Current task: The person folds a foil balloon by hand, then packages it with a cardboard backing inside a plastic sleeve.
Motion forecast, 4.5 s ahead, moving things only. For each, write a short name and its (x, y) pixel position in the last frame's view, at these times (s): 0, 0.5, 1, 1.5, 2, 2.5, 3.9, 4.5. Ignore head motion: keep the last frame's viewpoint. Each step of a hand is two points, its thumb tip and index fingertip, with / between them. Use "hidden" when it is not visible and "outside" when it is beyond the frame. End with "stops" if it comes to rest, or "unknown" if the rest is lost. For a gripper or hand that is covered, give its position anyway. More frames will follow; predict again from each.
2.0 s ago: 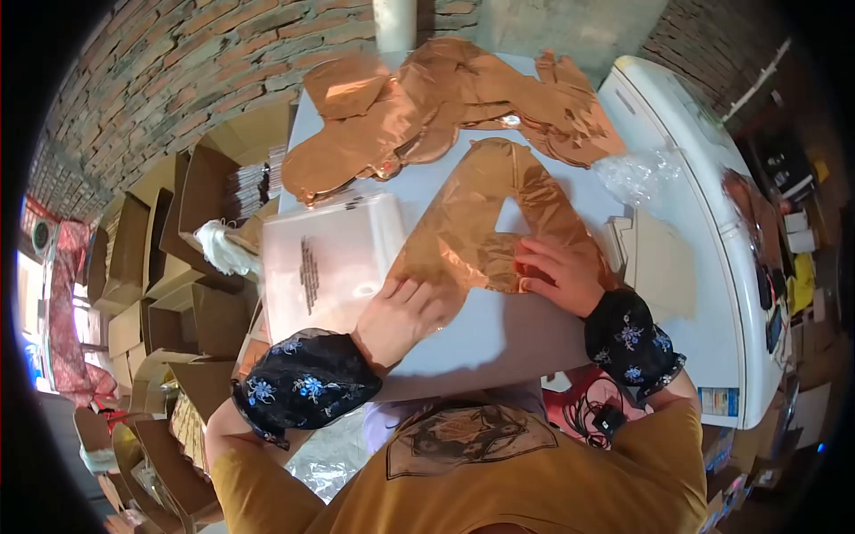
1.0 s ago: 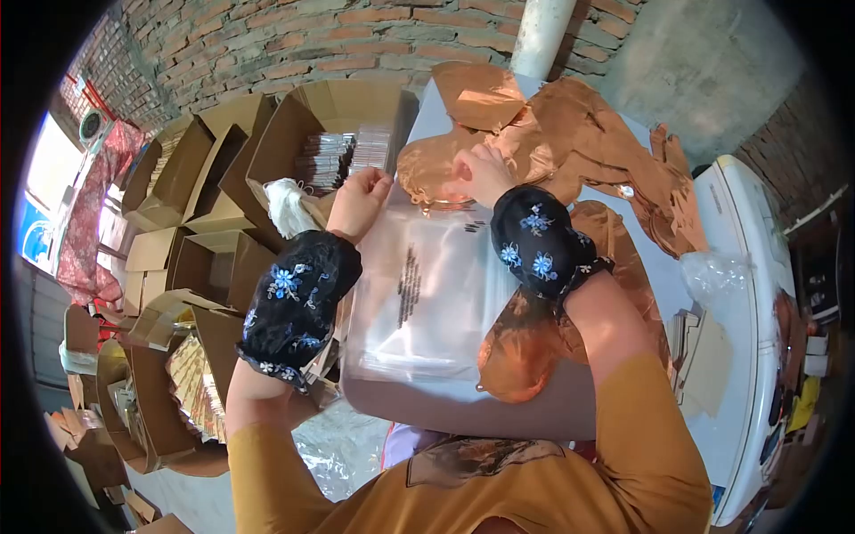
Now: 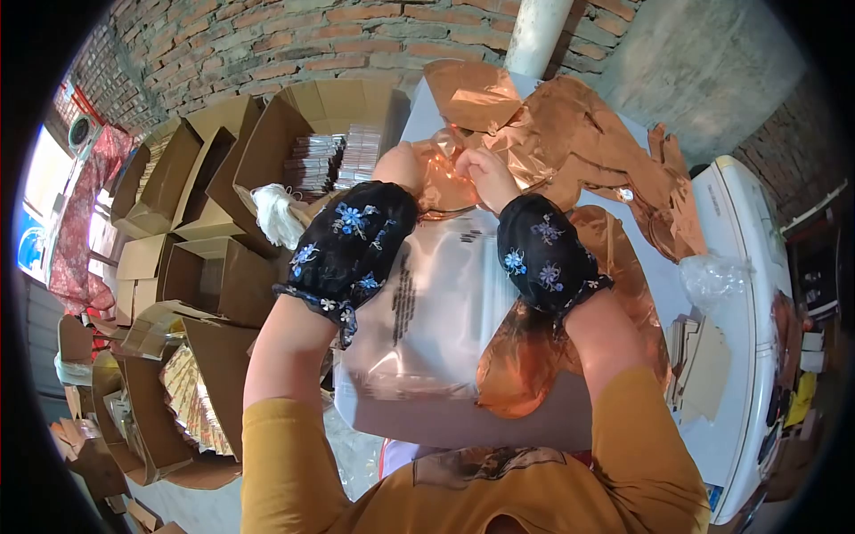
copper foil letter A balloon: (561, 327) (561, 327) (561, 327) (561, 327) (561, 327) (561, 327) (561, 327) (649, 372)
copper foil balloon: (452, 167) (446, 168) (444, 170) (451, 164) (456, 163) (461, 160) (654, 152) (612, 348)
left hand: (426, 160)/(406, 154) (422, 151)/(410, 154) (437, 145)/(435, 160) (430, 152)/(433, 156) (432, 144)/(435, 152) (430, 155)/(425, 153) (472, 187)/(475, 166) (587, 331)/(573, 311)
right hand: (462, 167)/(457, 166) (446, 185)/(454, 179) (453, 173)/(453, 171) (454, 170)/(464, 147) (447, 191)/(458, 156) (475, 151)/(469, 164) (684, 187)/(679, 165) (590, 404)/(587, 386)

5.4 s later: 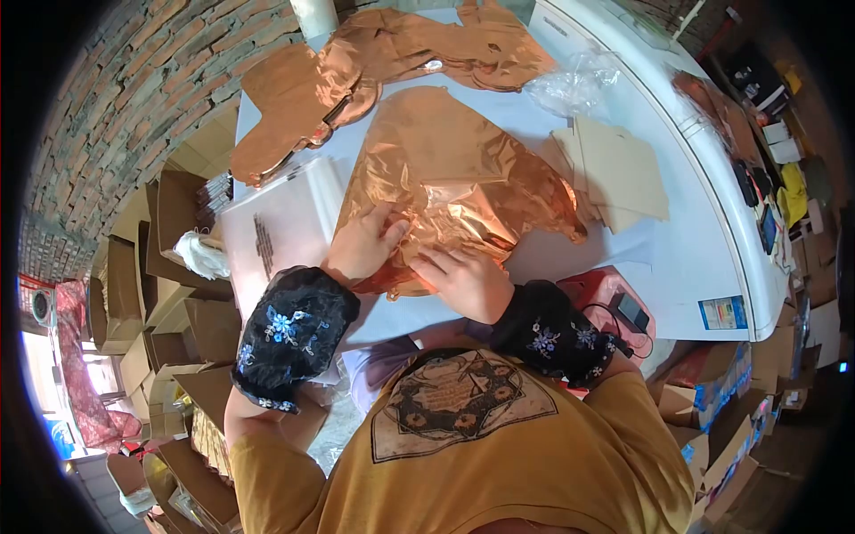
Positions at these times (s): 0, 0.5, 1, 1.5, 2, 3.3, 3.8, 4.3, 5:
copper foil letter A balloon: (468, 174) (477, 179) (488, 179) (466, 182) (465, 175) (455, 165) (461, 162) (467, 163) (458, 163)
copper foil balloon: (434, 207) (429, 215) (436, 210) (428, 234) (429, 222) (420, 215) stops
left hand: (403, 223)/(395, 209) (389, 253)/(380, 229) (441, 326)/(450, 275) (407, 334)/(380, 287) (411, 329)/(390, 285) (375, 312)/(379, 287) (377, 313)/(384, 286) (377, 312)/(385, 286) (369, 316)/(371, 280)
right hand: (430, 280)/(419, 259) (436, 308)/(421, 274) (547, 233)/(545, 220) (494, 303)/(494, 274) (497, 291)/(489, 277) (462, 291)/(452, 281) (465, 292)/(455, 280) (464, 296)/(458, 284) (506, 143)/(502, 123)

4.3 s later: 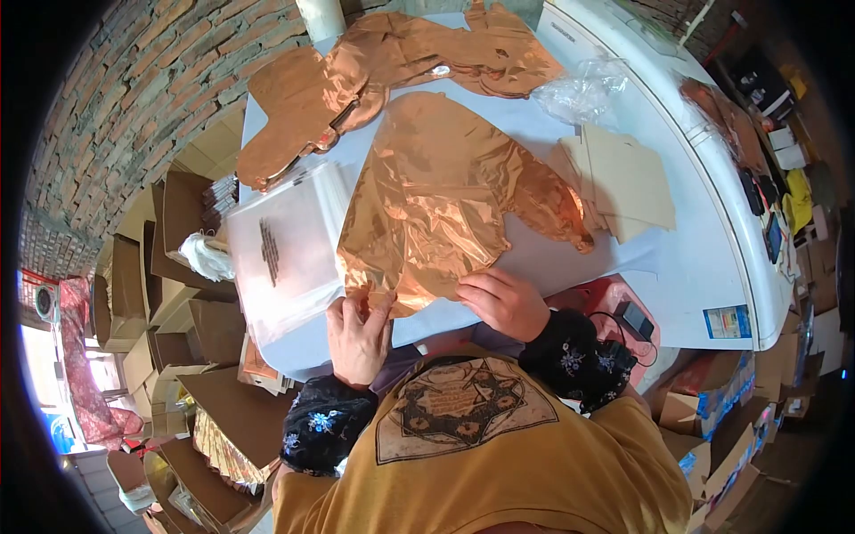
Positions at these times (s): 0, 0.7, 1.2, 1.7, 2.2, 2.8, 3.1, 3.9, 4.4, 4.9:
copper foil letter A balloon: (474, 171) (465, 173) (531, 187) stops
copper foil balloon: (430, 220) (427, 219) (423, 204) (423, 204) (423, 204) (423, 204) (423, 204) hidden hidden hidden
copper foil balloon: (510, 56) (510, 56) (508, 51) (500, 49) outside (412, 151) (432, 170) (430, 180) (431, 189) (435, 191)
left hand: (383, 319)/(391, 294) (374, 324)/(377, 289) (342, 277)/(349, 242) (334, 271)/(345, 234) (363, 230)/(372, 204) (367, 110)/(401, 143) (406, 129)/(401, 137) (388, 148)/(382, 156) (378, 149)/(372, 153) (383, 148)/(377, 150)
right hand: (470, 304)/(464, 293) (514, 152)/(510, 132) (520, 79)/(526, 78) (524, 57)/(531, 60) outside (426, 181)/(429, 175) (434, 235)/(440, 221) (459, 248)/(449, 237) (446, 269)/(444, 252) (454, 278)/(451, 264)

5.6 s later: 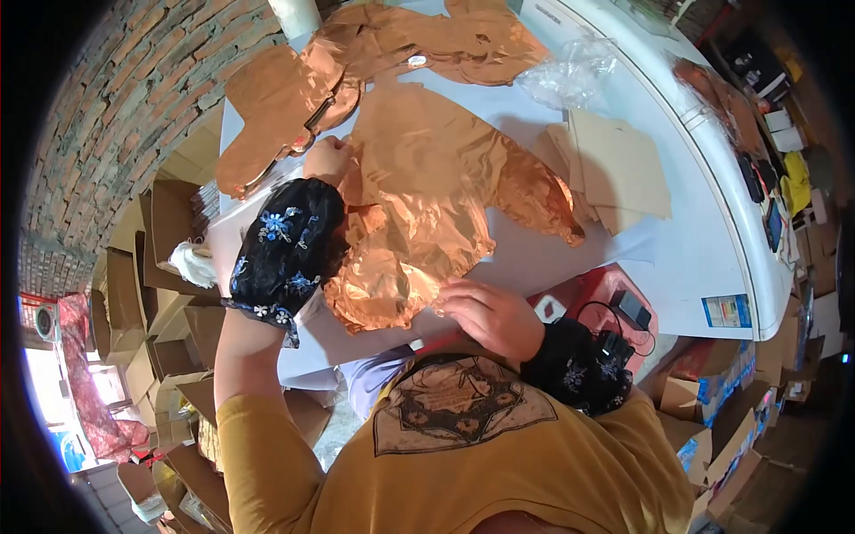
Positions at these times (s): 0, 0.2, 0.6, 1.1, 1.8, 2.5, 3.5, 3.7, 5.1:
left hand: (347, 147)/(342, 150) (349, 146)/(343, 150) (350, 145)/(343, 148) (350, 145)/(341, 148) (345, 244)/(342, 235) (388, 294)/(367, 251) (392, 276)/(374, 229) (391, 273)/(376, 228) (347, 256)/(332, 261)
right hand: (461, 318)/(449, 307) (475, 302)/(468, 292) (481, 297)/(475, 287) (489, 285)/(486, 273) (478, 278)/(473, 265) (446, 243)/(439, 226) (505, 228)/(497, 217) (506, 227)/(498, 216) (446, 231)/(437, 219)

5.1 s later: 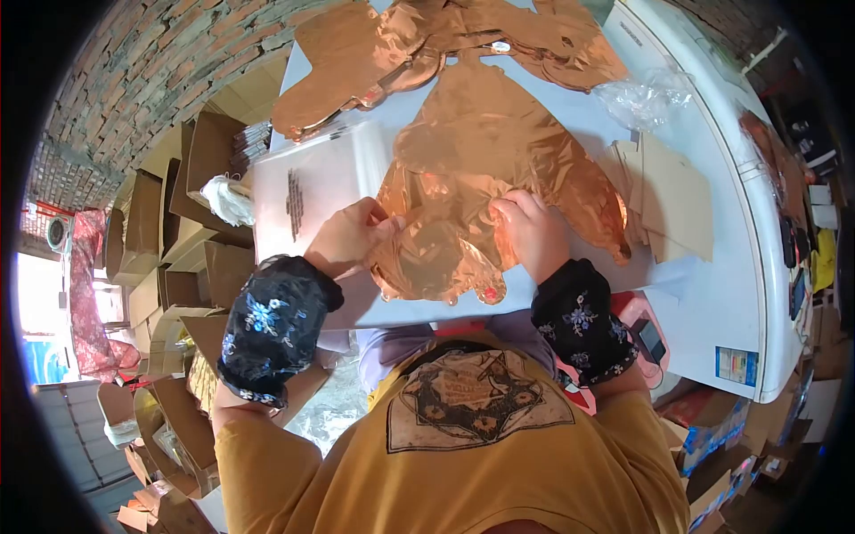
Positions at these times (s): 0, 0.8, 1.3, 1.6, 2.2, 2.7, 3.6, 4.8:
copper foil letter A balloon: (574, 187) (574, 187) (574, 187) (574, 187) (574, 187) (574, 187) (574, 187) (552, 178)
left hand: (401, 220)/(382, 223) (458, 242)/(459, 220) (460, 245)/(473, 221) (469, 248)/(480, 223) (473, 246)/(482, 225) (472, 248)/(483, 226) (479, 249)/(487, 232) (395, 243)/(368, 209)
right hand: (505, 218)/(499, 205) (508, 226)/(505, 202) (510, 220)/(500, 204) (510, 219)/(502, 207) (503, 227)/(496, 208) (523, 214)/(517, 199) (528, 213)/(518, 200) (501, 237)/(501, 230)

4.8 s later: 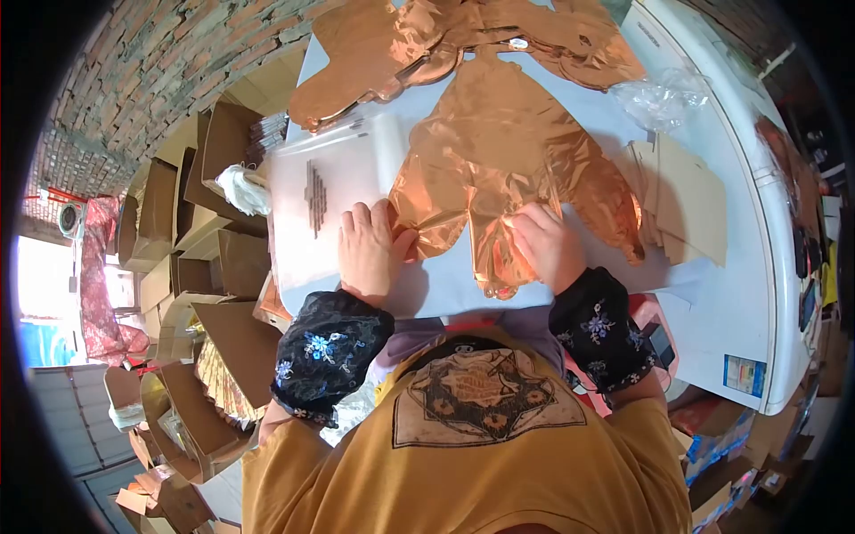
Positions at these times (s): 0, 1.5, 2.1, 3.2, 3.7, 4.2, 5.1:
copper foil balloon: (488, 163) (517, 154) stops
left hand: (409, 235)/(383, 201) (495, 170)/(484, 135) (499, 192)/(498, 152) (511, 189)/(498, 149) (516, 189)/(504, 152) (514, 185)/(505, 146) (494, 120)/(467, 86)
right hand: (515, 233)/(515, 227) (520, 244)/(523, 236) (521, 240)/(526, 241) (568, 254)/(561, 243) (562, 246)/(560, 232) (526, 252)/(527, 239) (522, 252)/(524, 239)

